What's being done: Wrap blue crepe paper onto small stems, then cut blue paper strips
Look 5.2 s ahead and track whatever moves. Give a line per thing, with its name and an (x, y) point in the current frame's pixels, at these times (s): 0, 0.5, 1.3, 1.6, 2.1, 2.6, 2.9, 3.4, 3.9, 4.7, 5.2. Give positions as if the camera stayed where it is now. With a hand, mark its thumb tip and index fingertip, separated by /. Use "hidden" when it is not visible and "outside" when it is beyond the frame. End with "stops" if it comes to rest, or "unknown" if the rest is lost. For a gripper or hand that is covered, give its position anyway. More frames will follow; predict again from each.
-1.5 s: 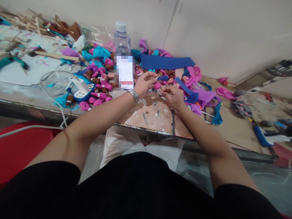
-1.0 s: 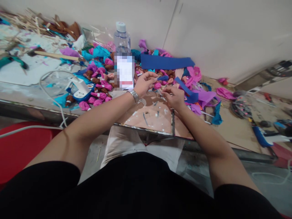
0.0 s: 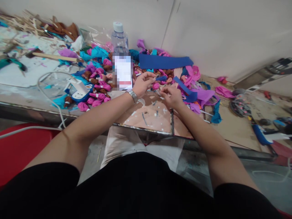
blue crepe paper flower bud: (162, 78) (162, 78) (161, 78) (162, 78) (163, 80) (162, 79) (162, 79) (162, 80) (163, 80) (154, 70) (156, 73)
left hand: (156, 79)/(155, 77) (156, 79)/(155, 77) (157, 80)/(155, 78) (157, 80)/(155, 78) (158, 81)/(156, 79) (157, 81)/(156, 79) (157, 81)/(156, 79) (158, 81)/(156, 79) (157, 81)/(156, 79) (150, 72)/(148, 73) (152, 73)/(149, 73)
right hand: (159, 93)/(161, 94) (160, 92)/(161, 92) (159, 92)/(162, 92) (161, 93)/(161, 92) (161, 94)/(160, 94) (162, 94)/(161, 94) (162, 93)/(162, 93) (162, 94)/(161, 93) (161, 94)/(161, 93) (166, 91)/(165, 90) (196, 76)/(189, 73)

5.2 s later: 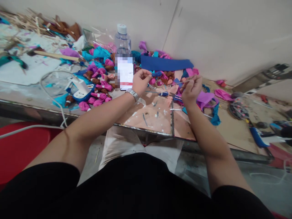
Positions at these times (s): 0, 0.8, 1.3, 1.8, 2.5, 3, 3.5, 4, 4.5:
blue crepe paper flower bud: (157, 74) (159, 77) (164, 83) (166, 88) (167, 95) (166, 96) (166, 96) (168, 93) (170, 90)
white tape strip: hidden hidden hidden hidden hidden (169, 92) (167, 91) (163, 91) (160, 89)
left hand: (153, 75)/(150, 75) (155, 77)/(152, 77) (161, 82)/(159, 79) (161, 87)/(162, 87) (165, 96)/(164, 95) (165, 99)/(163, 96) (165, 96)/(163, 95) (166, 90)/(162, 88) (166, 89)/(162, 90)
right hand: (196, 79)/(190, 76) (211, 73)/(202, 72) unknown

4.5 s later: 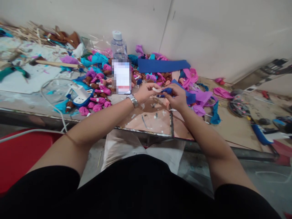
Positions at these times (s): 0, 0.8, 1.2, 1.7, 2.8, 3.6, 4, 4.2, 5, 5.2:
blue crepe paper flower bud: (167, 91) (164, 89) (166, 89) (165, 87) (162, 85) (163, 89) stops
left hand: (163, 90)/(159, 92) (163, 91)/(158, 90) (164, 94)/(161, 92) (164, 91)/(159, 91) (161, 90)/(158, 88) (160, 94)/(159, 92) (160, 97)/(161, 98) (161, 98)/(159, 99) (162, 94)/(161, 93) (163, 92)/(161, 91)

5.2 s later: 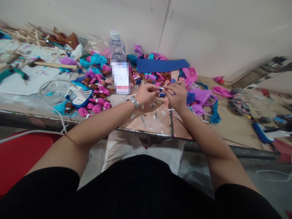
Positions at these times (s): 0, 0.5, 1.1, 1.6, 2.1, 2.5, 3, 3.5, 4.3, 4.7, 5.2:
blue crepe paper flower bud: (162, 90) (162, 89) (162, 90) (162, 88) (163, 86) (162, 86) (165, 92) (166, 91) (164, 94) (164, 96) (164, 97)
white tape strip: (161, 89) (161, 87) (161, 87) (161, 89) (161, 88) (160, 90) (160, 91) (161, 96) stops
left hand: (162, 92)/(160, 91) (163, 92)/(160, 91) (163, 92)/(160, 91) (163, 92)/(160, 91) (160, 90)/(160, 87) (160, 89)/(159, 87) (161, 89)/(158, 90) (164, 95)/(159, 95) (163, 93)/(160, 94) (162, 95)/(160, 96) (162, 96)/(160, 97)
right hand: (162, 89)/(163, 88) (161, 91)/(162, 87) (164, 91)/(163, 88) (163, 91)/(162, 91) (161, 94)/(160, 93) (160, 95)/(160, 94) (159, 95)/(160, 91) (162, 97)/(160, 88) (165, 92)/(162, 91) (161, 93)/(164, 94) (161, 94)/(163, 96)

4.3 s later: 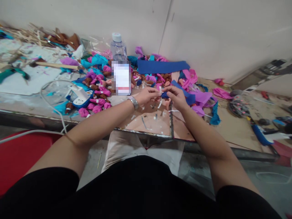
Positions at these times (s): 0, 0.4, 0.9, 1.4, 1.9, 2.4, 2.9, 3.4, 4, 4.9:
blue crepe paper flower bud: (165, 96) (165, 97) (164, 98) (164, 100) (163, 100) (163, 92) (165, 91) (165, 91) (160, 85) (162, 87)
white tape strip: (160, 97) (161, 97) (160, 99) (160, 100) (160, 100) (157, 90) (158, 94) (162, 98) (157, 90) (158, 91)
right hand: (165, 93)/(163, 92) (162, 94)/(164, 95) (162, 95)/(164, 97) (161, 97)/(164, 100) (160, 98)/(162, 100) (161, 98)/(163, 87) (161, 95)/(163, 87) (161, 95)/(163, 87) (162, 93)/(163, 89) (164, 91)/(165, 93)

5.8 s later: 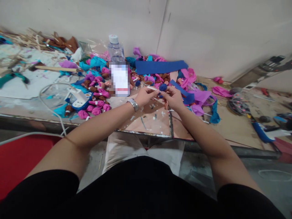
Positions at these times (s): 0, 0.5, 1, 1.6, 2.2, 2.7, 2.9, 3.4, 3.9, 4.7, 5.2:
white tape strip: (153, 89) (153, 90) (156, 87) (158, 92) (159, 92) (158, 91) (158, 92) (158, 93) (160, 91) (152, 89) (153, 90)
right hand: (160, 92)/(163, 93) (159, 92)/(162, 94) (163, 88)/(166, 93) (160, 92)/(162, 93) (159, 92)/(163, 94) (160, 91)/(163, 94) (160, 91)/(163, 93) (159, 92)/(162, 93) (166, 89)/(164, 92) (161, 92)/(161, 93) (160, 91)/(161, 94)

